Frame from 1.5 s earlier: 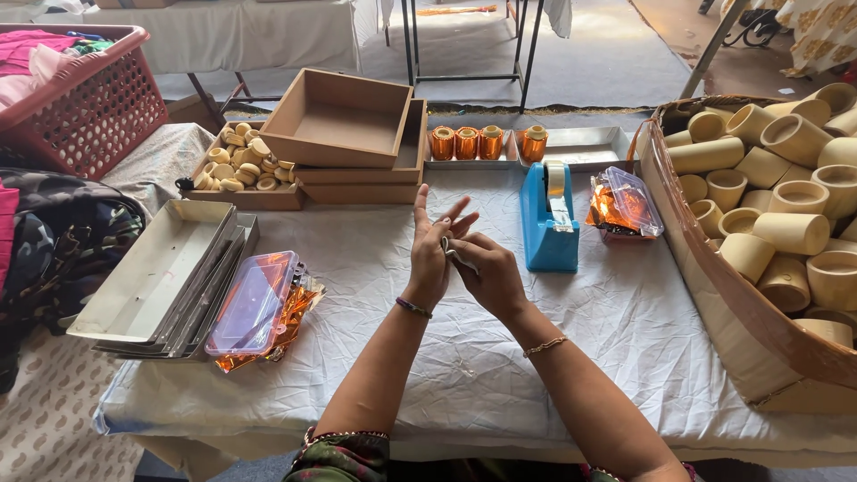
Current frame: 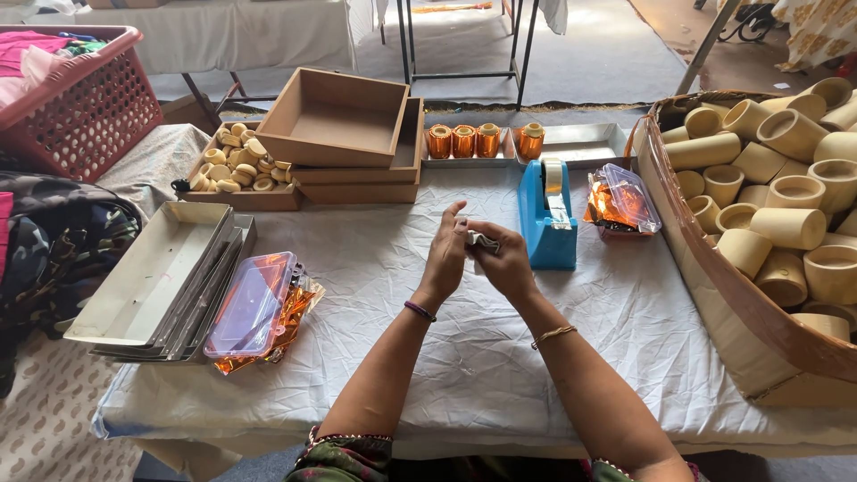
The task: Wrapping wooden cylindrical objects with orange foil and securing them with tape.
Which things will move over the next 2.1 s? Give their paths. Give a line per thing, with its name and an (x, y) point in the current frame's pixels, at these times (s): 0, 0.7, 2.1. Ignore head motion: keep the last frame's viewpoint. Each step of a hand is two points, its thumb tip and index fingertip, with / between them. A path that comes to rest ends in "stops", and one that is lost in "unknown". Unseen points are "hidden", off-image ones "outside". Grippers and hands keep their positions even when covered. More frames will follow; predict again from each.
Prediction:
small round wooden lid: hidden (444, 228) (403, 246)
left hand: (458, 226)/(466, 200) (468, 241)/(467, 218) unknown
right hand: (463, 245)/(460, 226) (481, 232)/(478, 225) (603, 216)/(605, 205)

